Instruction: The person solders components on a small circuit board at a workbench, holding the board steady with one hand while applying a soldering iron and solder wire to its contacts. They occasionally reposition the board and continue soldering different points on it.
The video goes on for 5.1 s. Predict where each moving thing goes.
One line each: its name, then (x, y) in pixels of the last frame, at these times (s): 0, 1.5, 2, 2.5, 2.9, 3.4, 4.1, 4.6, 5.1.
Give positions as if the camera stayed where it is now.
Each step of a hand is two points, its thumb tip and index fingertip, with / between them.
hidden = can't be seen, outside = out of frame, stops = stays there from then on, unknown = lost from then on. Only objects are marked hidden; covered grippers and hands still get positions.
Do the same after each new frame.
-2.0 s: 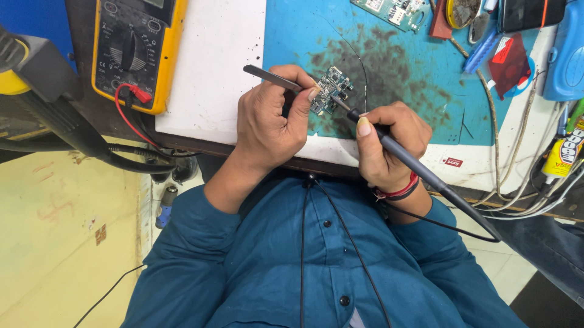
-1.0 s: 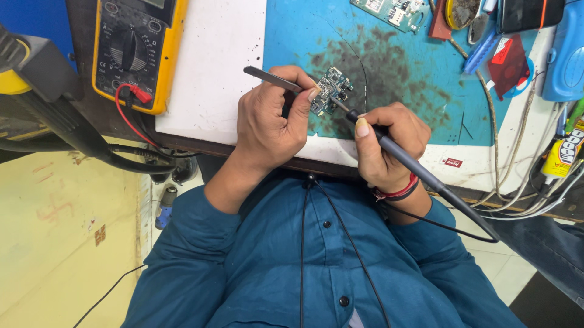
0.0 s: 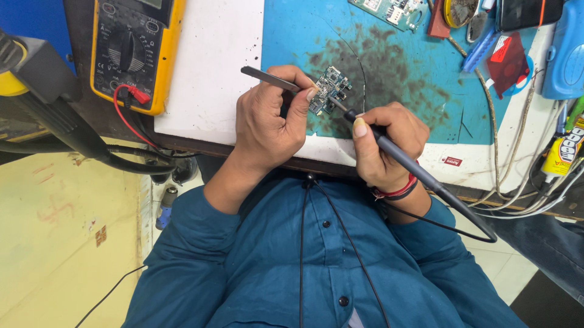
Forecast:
gray soldering iron: (407, 161) (422, 156) (418, 155) (416, 156) (416, 156) (417, 156) (416, 156) (423, 158) (420, 160)

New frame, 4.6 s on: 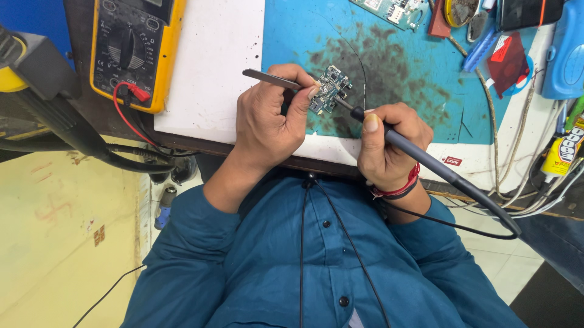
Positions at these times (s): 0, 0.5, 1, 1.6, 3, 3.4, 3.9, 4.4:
gray soldering iron: (423, 158) (420, 159) (388, 145) (357, 151) (404, 163) stops
right hand: (371, 113)/(376, 114) (366, 115)/(371, 118) (360, 107)/(368, 91) (332, 119)/(342, 103) (352, 115)/(359, 118) stops

